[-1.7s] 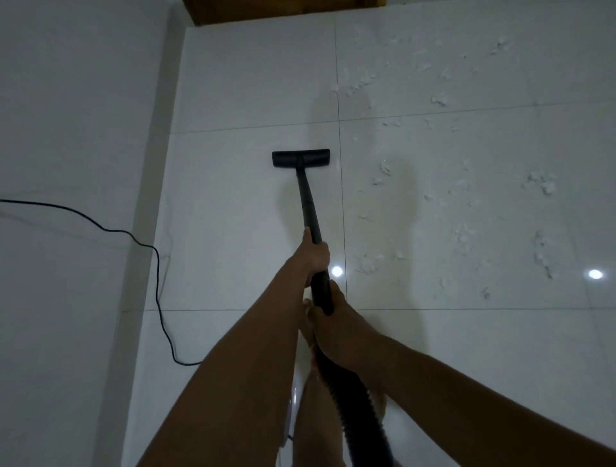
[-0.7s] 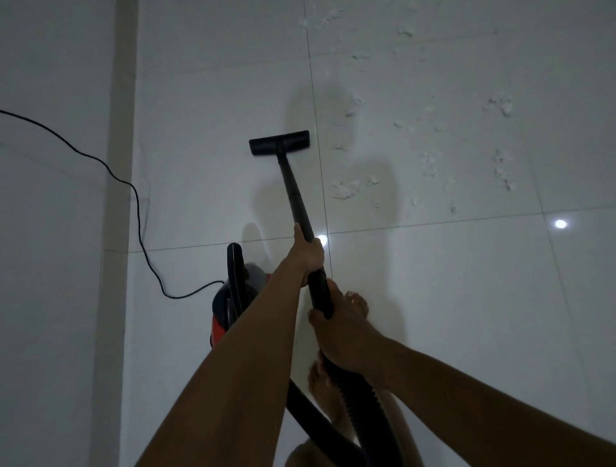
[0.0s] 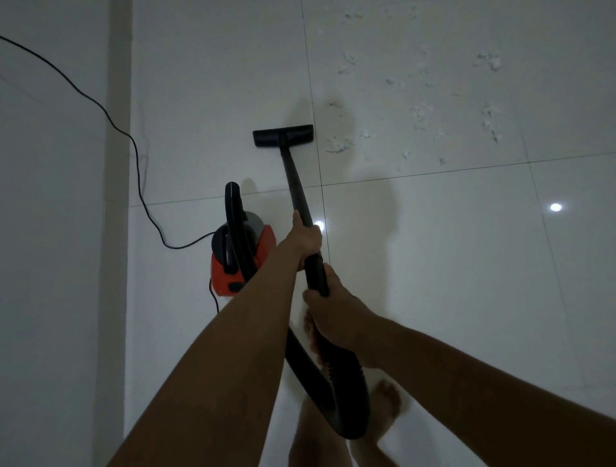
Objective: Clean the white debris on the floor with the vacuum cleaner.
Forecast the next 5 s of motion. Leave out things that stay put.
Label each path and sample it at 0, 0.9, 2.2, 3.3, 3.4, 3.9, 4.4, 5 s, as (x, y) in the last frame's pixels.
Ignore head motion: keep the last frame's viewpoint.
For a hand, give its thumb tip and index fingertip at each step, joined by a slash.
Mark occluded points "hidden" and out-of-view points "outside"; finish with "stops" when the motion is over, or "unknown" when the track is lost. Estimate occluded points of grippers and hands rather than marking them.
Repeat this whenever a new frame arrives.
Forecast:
black vacuum wand with floor nozzle and hose: (298, 198) (375, 283) (375, 249) (367, 190) (368, 192) (368, 198) (364, 178) (361, 147)
left hand: (317, 228)/(296, 209) (386, 304)/(360, 277) (386, 281)/(364, 259) (377, 216)/(356, 198) (377, 218)/(357, 200) (377, 221)/(358, 208) (371, 202)/(354, 189) (368, 174)/(351, 163)
right hand: (308, 290)/(312, 261) (386, 401)/(383, 358) (385, 356)/(396, 322) (372, 274)/(380, 246) (373, 277)/(381, 250) (385, 278)/(387, 258) (378, 254)/(381, 236) (373, 221)/(378, 202)

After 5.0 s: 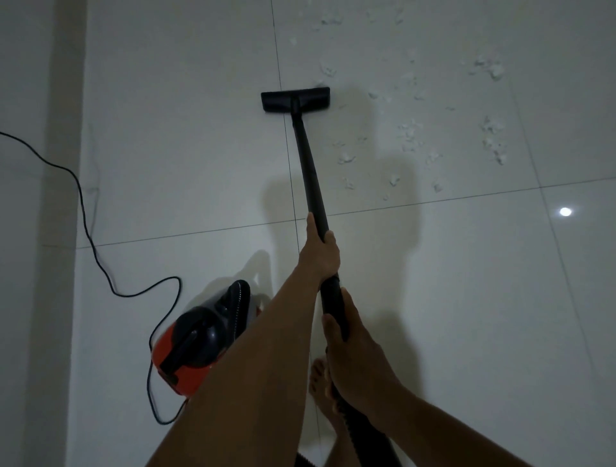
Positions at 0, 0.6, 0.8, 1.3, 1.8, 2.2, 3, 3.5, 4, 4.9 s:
black vacuum wand with floor nozzle and hose: (315, 198) (334, 158) (334, 139) (327, 88) (302, 45) (284, 14) outside outside outside outside
left hand: (330, 230)/(310, 212) (350, 196)/(327, 180) (347, 177)/(322, 163) (342, 130)/(317, 119) (316, 91)/(296, 81) (302, 59)/(283, 52) (296, 18)/(279, 13) (306, 7)/(288, 4) outside outside
right hand: (325, 312)/(336, 278) (357, 265)/(363, 230) (355, 238)/(365, 210) (346, 171)/(354, 148) (305, 120)/(316, 103) (287, 80)/(301, 64) (274, 18)/outside (290, 0)/outside outside outside

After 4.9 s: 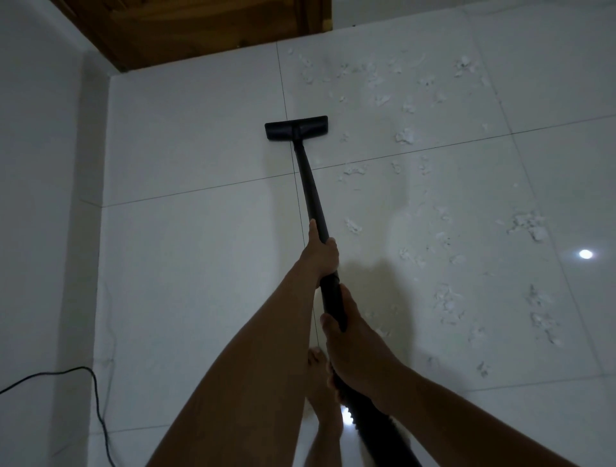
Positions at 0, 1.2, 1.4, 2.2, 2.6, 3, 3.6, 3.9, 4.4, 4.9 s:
black vacuum wand with floor nozzle and hose: (315, 208) (280, 158) (276, 144) (277, 95) (282, 68) (283, 49) (273, 34) (270, 35) (266, 34) (267, 4)
left hand: (333, 237)/(312, 219) (299, 194)/(282, 176) (295, 180)/(279, 162) (297, 135)/(280, 122) (301, 109)/(285, 98) (299, 90)/(285, 81) (289, 75)/(276, 67) (285, 74)/(272, 67) (286, 76)/(271, 71) (284, 48)/(272, 43)
right hand: (323, 313)/(334, 275) (272, 247)/(290, 219) (267, 227)/(288, 203) (271, 166)/(288, 148) (281, 130)/(296, 113) (280, 108)/(295, 93) (262, 91)/(276, 73) (259, 92)/(273, 74) (257, 83)/(271, 71) (256, 38)/(271, 35)

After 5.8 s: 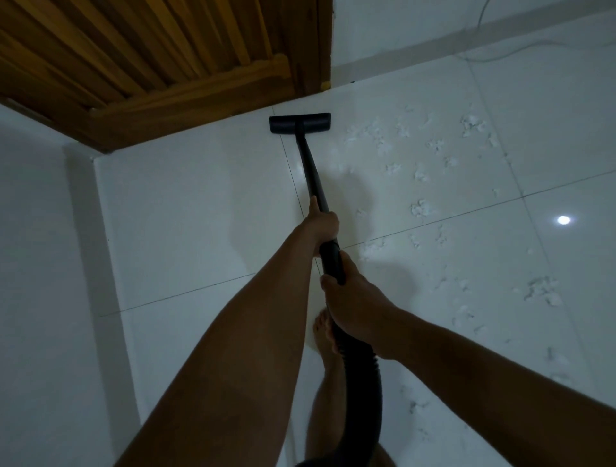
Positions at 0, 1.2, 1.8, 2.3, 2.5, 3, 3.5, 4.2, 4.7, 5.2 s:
black vacuum wand with floor nozzle and hose: (316, 189) (323, 252) (333, 263) (339, 305) (336, 300) (334, 307) (343, 411) outside outside outside
left hand: (330, 216)/(312, 195) (340, 274)/(319, 250) (347, 278)/(324, 258) (354, 321)/(330, 297) (351, 316)/(326, 291) (349, 319)/(324, 294) (355, 401)/(330, 373) outside outside outside
right hand: (323, 275)/(331, 246) (336, 364)/(340, 315) (352, 372)/(353, 324) (363, 437)/(367, 376) (355, 425)/(360, 369) (359, 428)/(358, 374) outside outside outside outside

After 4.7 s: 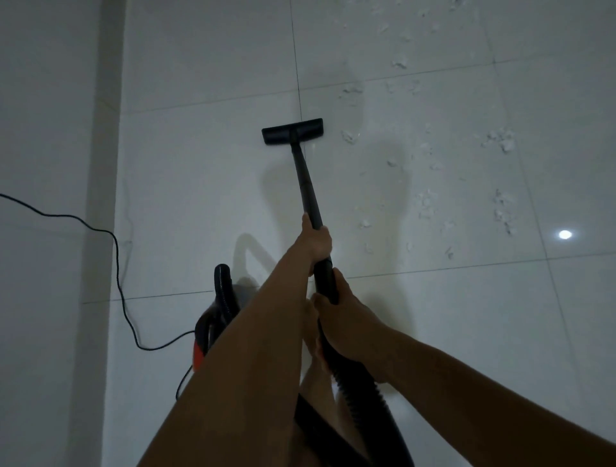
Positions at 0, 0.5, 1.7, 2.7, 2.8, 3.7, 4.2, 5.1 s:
black vacuum wand with floor nozzle and hose: (310, 202) (317, 279) outside outside outside outside (441, 445) (428, 354)
left hand: (325, 227)/(305, 212) (331, 301)/(309, 277) outside outside outside outside/(426, 463) (448, 460)/(420, 425) (436, 376)/(409, 345)
right hand: (315, 293)/(321, 266) (323, 399)/(334, 352) outside outside outside outside outside outside/(459, 441)

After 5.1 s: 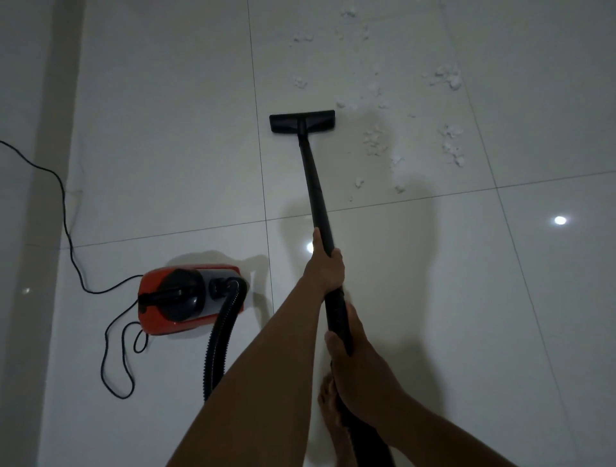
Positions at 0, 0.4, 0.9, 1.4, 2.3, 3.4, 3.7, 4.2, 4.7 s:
black vacuum wand with floor nozzle and hose: (320, 214) (317, 200) (313, 150) (315, 107) (295, 30) (285, 0) outside outside outside
left hand: (338, 248)/(317, 226) (340, 241)/(314, 218) (336, 194)/(312, 177) (334, 150)/(311, 136) (314, 75)/(295, 67) (307, 48)/(288, 43) (306, 40)/(288, 35) (298, 4)/outside outside
right hand: (328, 327)/(343, 289) (328, 321)/(343, 279) (332, 243)/(348, 217) (330, 183)/(339, 166) (296, 83)/(306, 76) (283, 50)/(294, 44) (286, 34)/(298, 29) outside outside

